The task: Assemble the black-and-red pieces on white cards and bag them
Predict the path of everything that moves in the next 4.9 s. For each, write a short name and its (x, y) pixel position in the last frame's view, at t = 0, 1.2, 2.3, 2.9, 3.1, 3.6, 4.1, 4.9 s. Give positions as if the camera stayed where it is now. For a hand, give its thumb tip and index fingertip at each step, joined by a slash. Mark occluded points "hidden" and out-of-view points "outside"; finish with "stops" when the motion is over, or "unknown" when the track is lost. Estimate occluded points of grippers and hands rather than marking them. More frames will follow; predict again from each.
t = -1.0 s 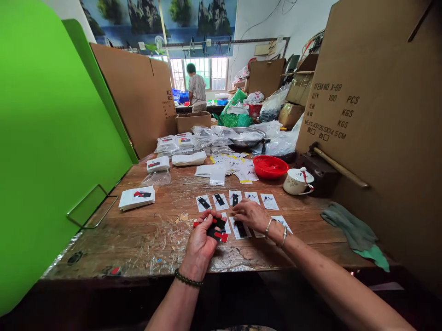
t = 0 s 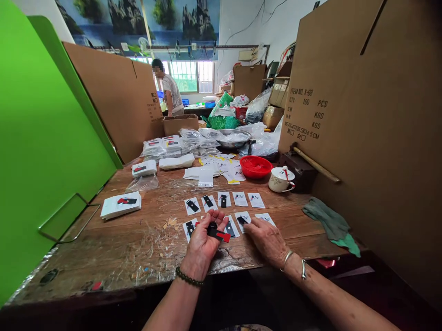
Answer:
black rectangular piece: hidden hidden (233, 215) (236, 214) (242, 214) (272, 216) (262, 215) (261, 221)
bunch of black-and-red pieces: (217, 233) (221, 216) hidden hidden hidden hidden hidden hidden
left hand: (210, 215)/(210, 212) (232, 210)/(229, 212) (243, 218)/(235, 214) (245, 218)/(237, 212) (250, 220)/(240, 213) (215, 219)/(209, 212) (233, 232)/(235, 220) (242, 228)/(246, 228)
right hand: (250, 228)/(246, 232) (238, 195)/(237, 196) (252, 189)/(256, 190) (258, 203)/(257, 207) (249, 204)/(247, 206) (270, 207)/(266, 210) (260, 216)/(260, 217) (262, 220)/(260, 220)

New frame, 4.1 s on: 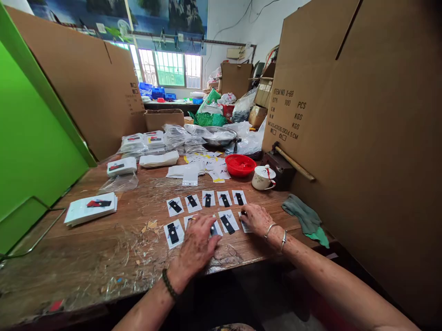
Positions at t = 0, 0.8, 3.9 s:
left hand: (215, 235)/(218, 222) (225, 229)/(229, 229) (176, 183)/(173, 179)
right hand: (243, 216)/(243, 217) (245, 220)/(243, 220) (234, 169)/(233, 168)

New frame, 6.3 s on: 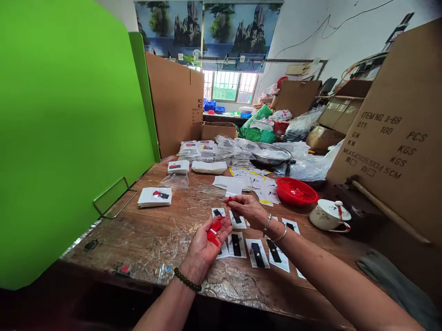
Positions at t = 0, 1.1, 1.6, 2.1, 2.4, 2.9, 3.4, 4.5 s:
bunch of small red pieces: (215, 233) (199, 233) (205, 214) hidden hidden hidden hidden hidden
small red piece: (229, 200) (217, 219) (217, 224) (219, 218) stops
left hand: (214, 219)/(220, 216) (203, 222)/(206, 221) (214, 216)/(214, 221) (213, 220)/(216, 220) (214, 219)/(216, 220) (212, 217)/(214, 216) (213, 218)/(215, 218) (222, 211)/(223, 213)
right hand: (225, 205)/(225, 207) (222, 224)/(221, 223) (224, 226)/(224, 228) (240, 215)/(239, 214) (240, 218)/(240, 219) (224, 217)/(225, 218) (239, 215)/(242, 213) (237, 207)/(239, 208)

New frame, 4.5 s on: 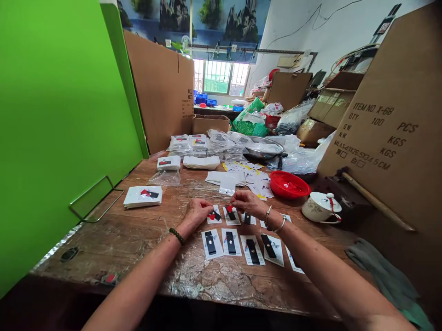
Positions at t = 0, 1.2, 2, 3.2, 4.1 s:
bunch of small red pieces: hidden hidden (165, 227) hidden (200, 255)
left hand: (215, 209)/(216, 211) (208, 215)/(208, 214) (167, 213)/(168, 212) (195, 243)/(194, 235) (202, 239)/(208, 231)
right hand: (231, 204)/(232, 205) (216, 217)/(216, 218) (184, 227)/(180, 225) (219, 238)/(217, 243) (230, 232)/(233, 240)

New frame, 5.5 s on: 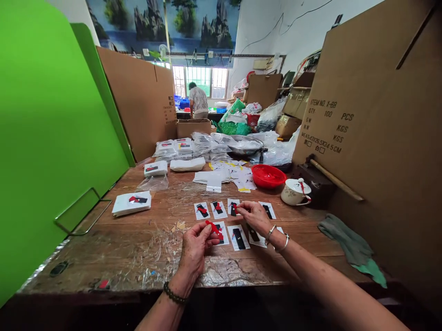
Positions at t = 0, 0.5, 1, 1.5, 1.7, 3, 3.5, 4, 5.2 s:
bunch of small red pieces: (214, 228) (220, 228) (231, 232) (236, 228) hidden hidden hidden hidden hidden
bunch of small red pieces: hidden hidden hidden hidden hidden hidden (268, 169) (253, 164) (214, 209)
left hand: (217, 225)/(212, 227) (224, 223)/(217, 223) (238, 226)/(229, 224) (238, 222)/(230, 223) (246, 228)/(238, 227) (212, 212)/(208, 213) (213, 210)/(208, 212) (225, 183)/(227, 185) (222, 211)/(217, 208)
right hand: (235, 210)/(234, 215) (236, 207)/(234, 206) (244, 207)/(243, 212) (242, 214)/(242, 218) (240, 231)/(241, 232) unknown

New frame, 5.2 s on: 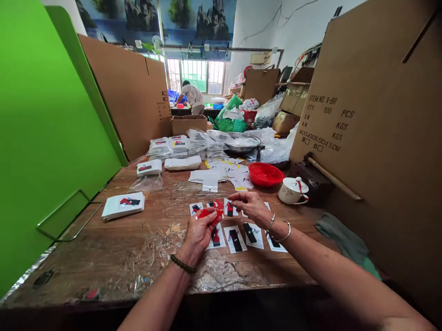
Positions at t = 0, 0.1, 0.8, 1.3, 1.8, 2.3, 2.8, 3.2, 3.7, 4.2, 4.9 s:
bunch of small red pieces: (210, 211) (211, 217) (210, 227) (215, 230) (228, 228) (218, 232) (228, 242) (228, 241) (235, 241) (239, 246) (247, 207)
small red piece: hidden hidden (233, 221) (232, 237) (241, 241) (235, 238) hidden hidden hidden (255, 233) hidden
small red piece: hidden hidden hidden hidden hidden hidden (236, 239) (252, 230) hidden hidden hidden
left hand: (219, 214)/(213, 211) (219, 215)/(214, 212) (221, 224)/(214, 220) (232, 232)/(222, 227) (249, 230)/(238, 226) (234, 232)/(224, 228) (244, 255)/(237, 246) (245, 246)/(236, 240) (252, 240)/(244, 234) (236, 226)/(244, 235) (245, 188)/(246, 186)
right hand: (229, 206)/(227, 203) (230, 211)/(228, 209) (233, 222)/(235, 221) (235, 230)/(233, 232) (242, 227)/(245, 228) (241, 237)/(242, 238) (241, 240)/(242, 243) (257, 230)/(259, 238) (246, 239)/(247, 244) (277, 229)/(276, 233) (241, 193)/(241, 193)

